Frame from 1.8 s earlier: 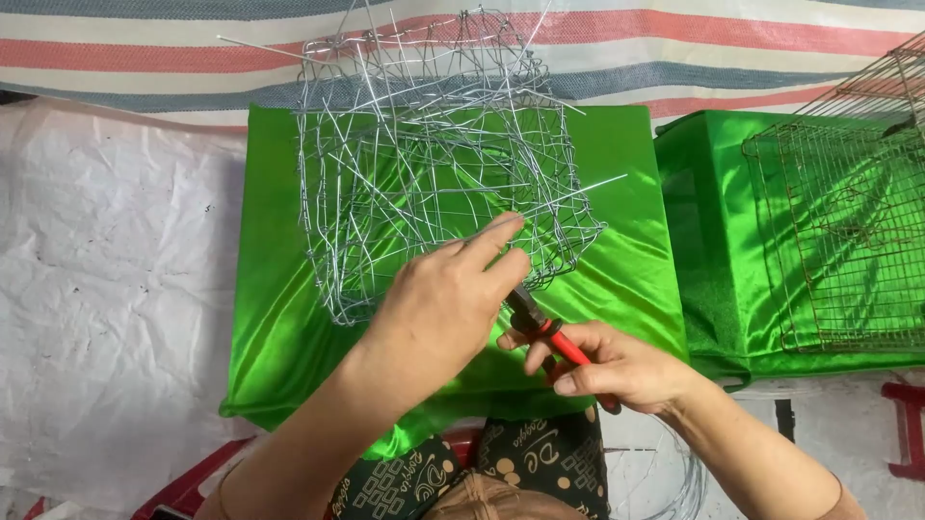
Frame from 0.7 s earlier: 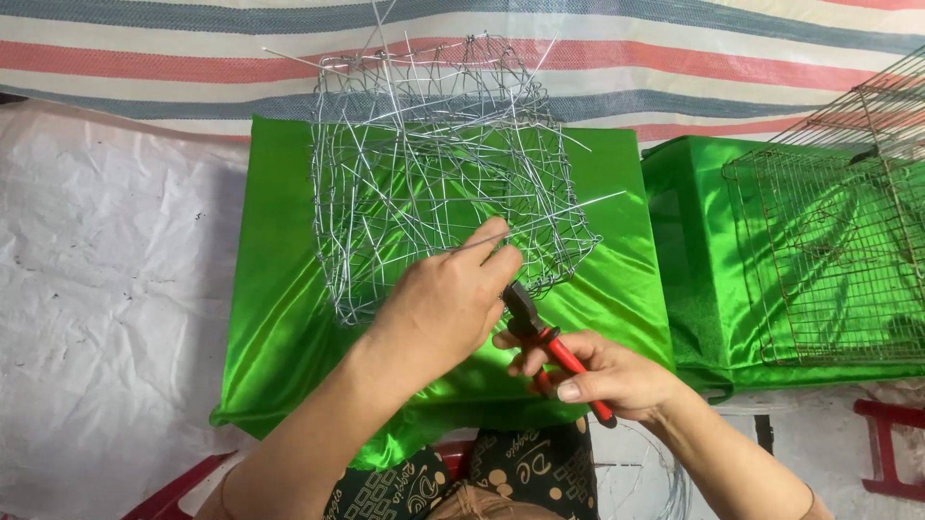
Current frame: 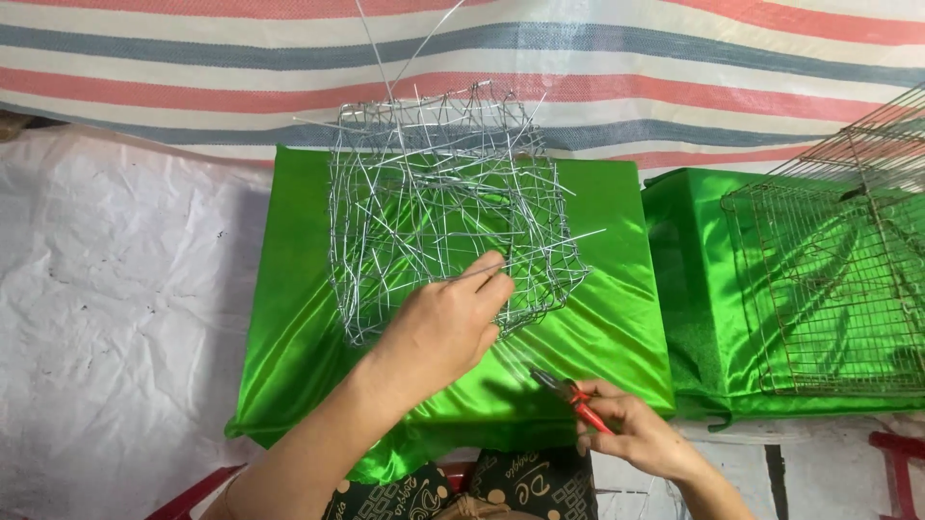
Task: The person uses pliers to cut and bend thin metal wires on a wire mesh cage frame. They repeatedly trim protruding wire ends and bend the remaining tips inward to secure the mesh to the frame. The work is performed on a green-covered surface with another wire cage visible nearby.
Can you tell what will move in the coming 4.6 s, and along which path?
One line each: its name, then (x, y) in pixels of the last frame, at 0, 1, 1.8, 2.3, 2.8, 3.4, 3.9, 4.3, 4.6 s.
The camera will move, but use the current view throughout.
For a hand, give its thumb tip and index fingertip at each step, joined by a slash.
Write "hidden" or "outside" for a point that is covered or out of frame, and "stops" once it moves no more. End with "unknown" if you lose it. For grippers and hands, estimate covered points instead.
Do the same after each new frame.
red and black pliers: (575, 400) (550, 363) (568, 365) (568, 365) (568, 365) (568, 365) (547, 364) (551, 365) (570, 434)
left hand: (480, 323)/(503, 296) (484, 319)/(504, 287) (488, 332)/(497, 297) (486, 324)/(492, 307) (477, 327)/(486, 309) (487, 324)/(513, 289) (487, 318)/(505, 294) (479, 317)/(507, 285) (483, 328)/(504, 295)
right hand: (577, 445)/(584, 444) (547, 380)/(552, 355) (517, 342)/(506, 345) (495, 311)/(478, 336) (494, 311)/(480, 334) (496, 314)/(500, 336) (552, 396)/(570, 376) (563, 390)/(575, 389) (574, 481)/(560, 478)

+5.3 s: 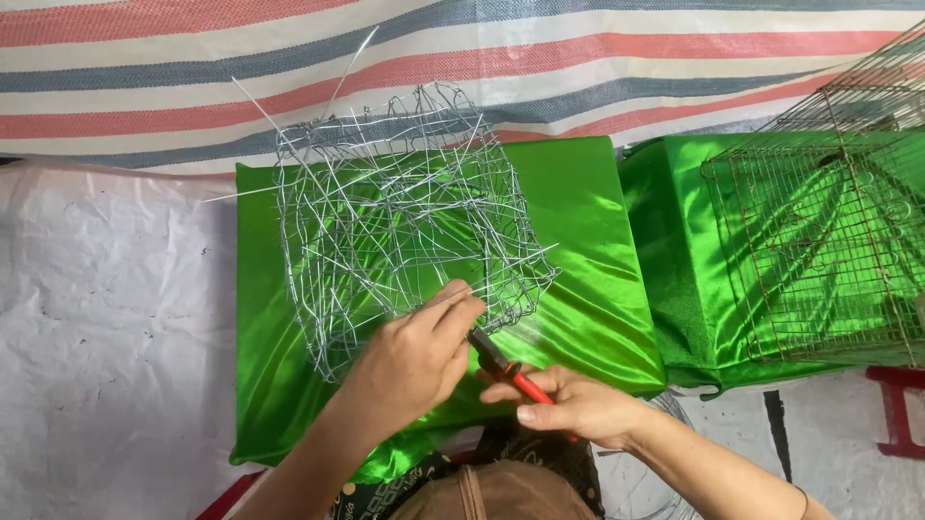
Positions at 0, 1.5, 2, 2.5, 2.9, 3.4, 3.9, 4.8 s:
red and black pliers: (516, 380) (541, 373) (588, 417) (598, 355) (580, 329) (573, 361) stops
silver wire mesh cage frame: (408, 231) (411, 229) (405, 228) (410, 225) (422, 234) (422, 234) (432, 235) (449, 215)
left hand: (457, 330)/(480, 304) (457, 330)/(482, 305) (441, 337)/(482, 306) (447, 354)/(436, 355) (381, 417)/(362, 399) (329, 379)/(303, 359) (349, 344)/(336, 330) (346, 310)/(355, 297)
right hand: (517, 417)/(484, 401) (532, 409)/(496, 400) (558, 440)/(520, 429) (563, 376)/(574, 372) (565, 341)/(579, 312) (519, 388)/(518, 370) (497, 392)/(492, 373) (541, 272)/(550, 248)

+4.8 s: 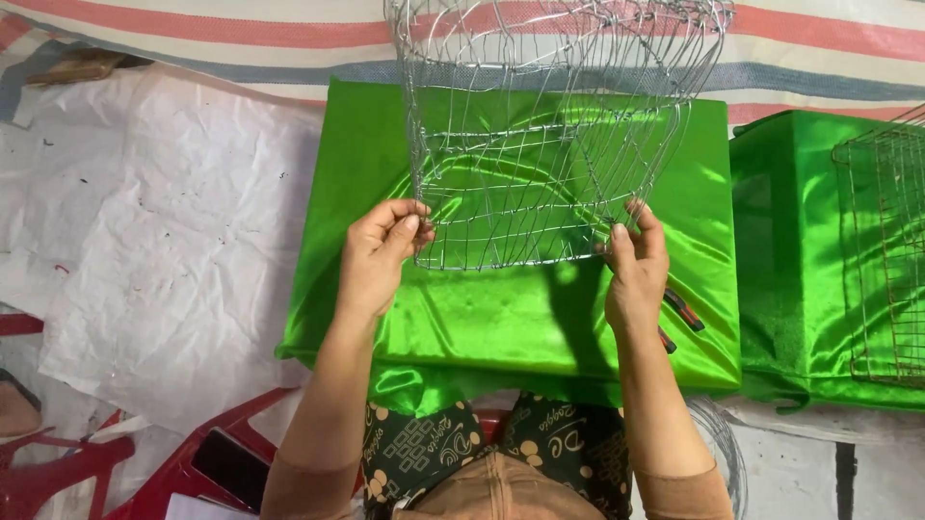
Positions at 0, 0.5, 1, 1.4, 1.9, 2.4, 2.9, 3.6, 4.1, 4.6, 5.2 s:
silver wire mesh cage frame: (542, 123) (517, 128) (523, 146) (530, 167) (522, 171) (522, 171) (522, 171) (522, 171) (522, 171) (524, 167) (531, 164)
left hand: (411, 217)/(422, 207) (390, 236)/(394, 226) (382, 322)/(354, 307) (474, 430)/(489, 431) (488, 458)/(496, 459) (491, 508)/(506, 488) outside/(514, 485) (483, 425)/(489, 433) (418, 334)/(324, 288) (502, 294)/(485, 277) (480, 290)/(479, 292)
right hand: (620, 227)/(634, 205) (608, 236)/(606, 232) (598, 265)/(596, 257) (593, 294)/(592, 291) (516, 425)/(497, 410) (520, 447)/(510, 436) (509, 447)/(506, 437) (479, 434)/(485, 429) (639, 330)/(719, 287) (604, 278)/(642, 224) (602, 270)/(646, 220)

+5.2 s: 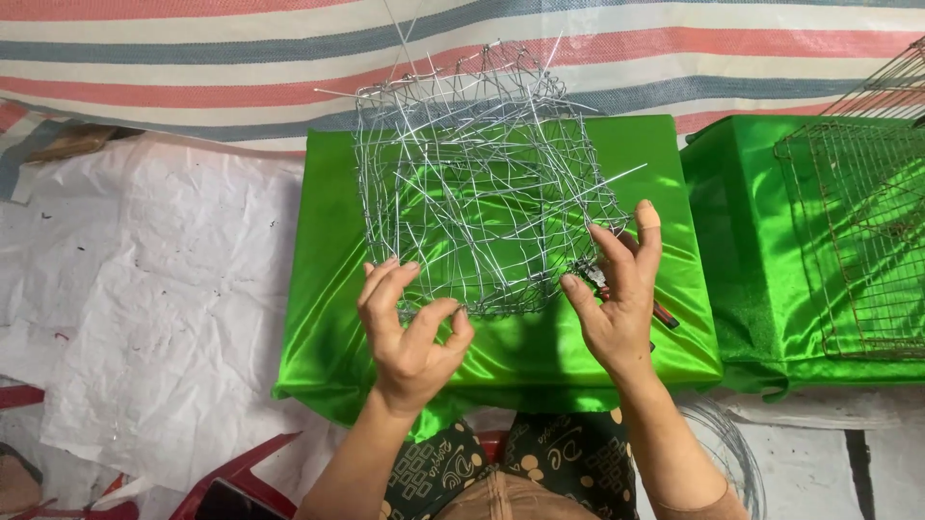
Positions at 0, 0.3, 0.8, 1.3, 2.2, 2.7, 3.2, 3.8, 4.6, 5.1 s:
red and black pliers: (619, 298) (619, 298) (619, 298) (619, 298) (619, 298) (619, 298) (619, 295) (626, 293) (535, 386) (517, 364)
left hand: (452, 304)/(451, 305) (445, 320)/(430, 305) (438, 318)/(402, 302) (425, 305)/(415, 308) (447, 309)/(437, 307) (447, 304)/(432, 302) (443, 309)/(423, 308) (461, 320)/(446, 315) (449, 300)/(450, 318) (459, 302)/(455, 315)
right hand: (563, 274)/(596, 224) (525, 322)/(547, 290) (497, 339)/(497, 325) (475, 352)/(482, 299) (486, 348)/(472, 300) (487, 356)/(472, 302) (622, 329)/(635, 310) (631, 318)/(639, 307) (534, 452)/(504, 397) (512, 434)/(486, 376)

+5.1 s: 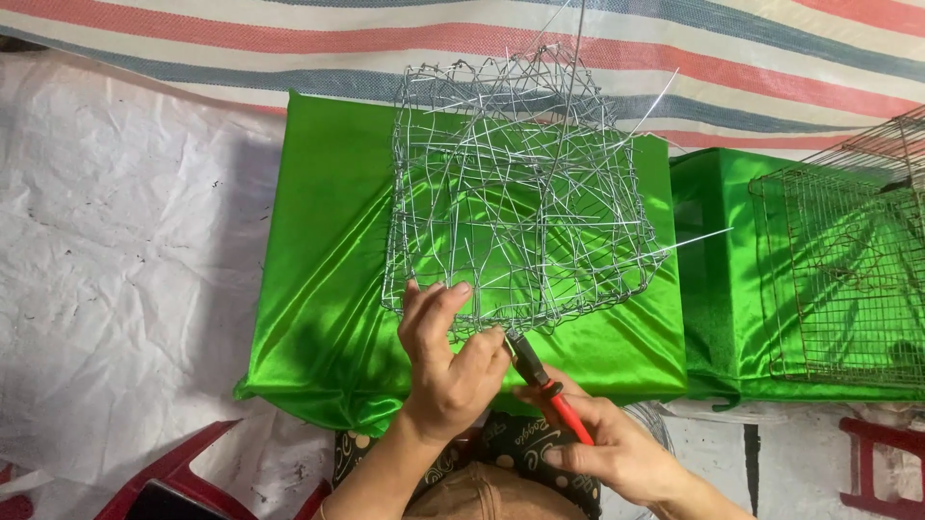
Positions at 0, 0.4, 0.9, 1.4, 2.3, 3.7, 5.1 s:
red and black pliers: (548, 389) (546, 385) (545, 385) (546, 388) (568, 418) (642, 316) (648, 323)
silver wire mesh cage frame: (517, 195) (516, 195) (516, 194) (516, 196) (519, 193) (521, 195) (525, 172)
left hand: (494, 322)/(492, 337) (490, 323)/(487, 342) (488, 324)/(484, 346) (491, 325)/(484, 351) (505, 327)/(494, 311) (415, 355)/(390, 326) (404, 322)/(375, 301)
right hand: (545, 462)/(511, 397) (541, 458)/(512, 413) (547, 463)/(527, 443) (552, 471)/(544, 462) (561, 483)/(529, 454) (608, 328)/(625, 306) (613, 262)/(599, 255)

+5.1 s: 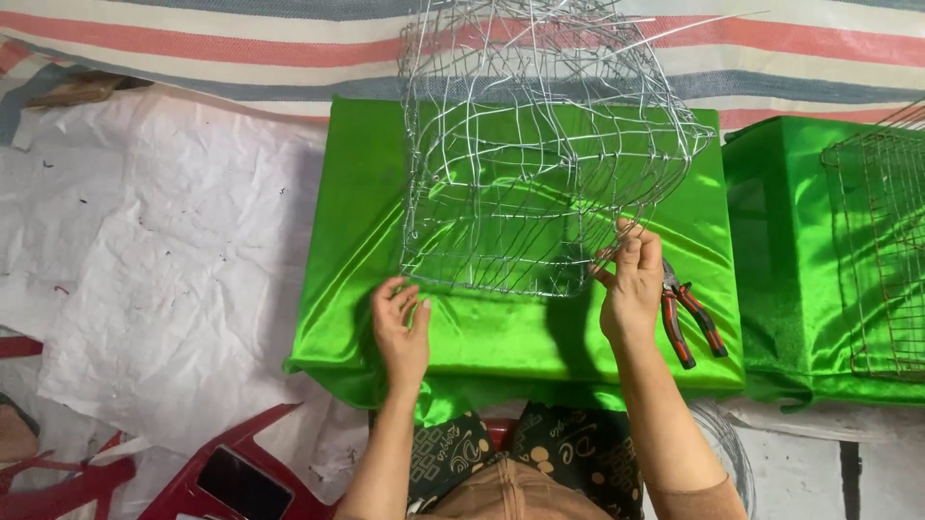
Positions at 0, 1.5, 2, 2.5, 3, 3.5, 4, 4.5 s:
silver wire mesh cage frame: (538, 147) (529, 170) (526, 169) (526, 169) (522, 167) (509, 163) (514, 156) (520, 155)
left hand: (427, 303)/(399, 282) (446, 302)/(401, 289) (452, 320)/(423, 302) (592, 294)/(587, 288) (578, 297)/(589, 283) (557, 310)/(606, 248) (568, 295)/(598, 247) (573, 288)/(597, 248)
right hand: (636, 237)/(623, 232) (611, 280)/(606, 269) (644, 305)/(662, 284) (584, 309)/(609, 288) (578, 295)/(602, 265) (563, 291)/(585, 269) (555, 289)/(578, 270) (650, 232)/(622, 187)

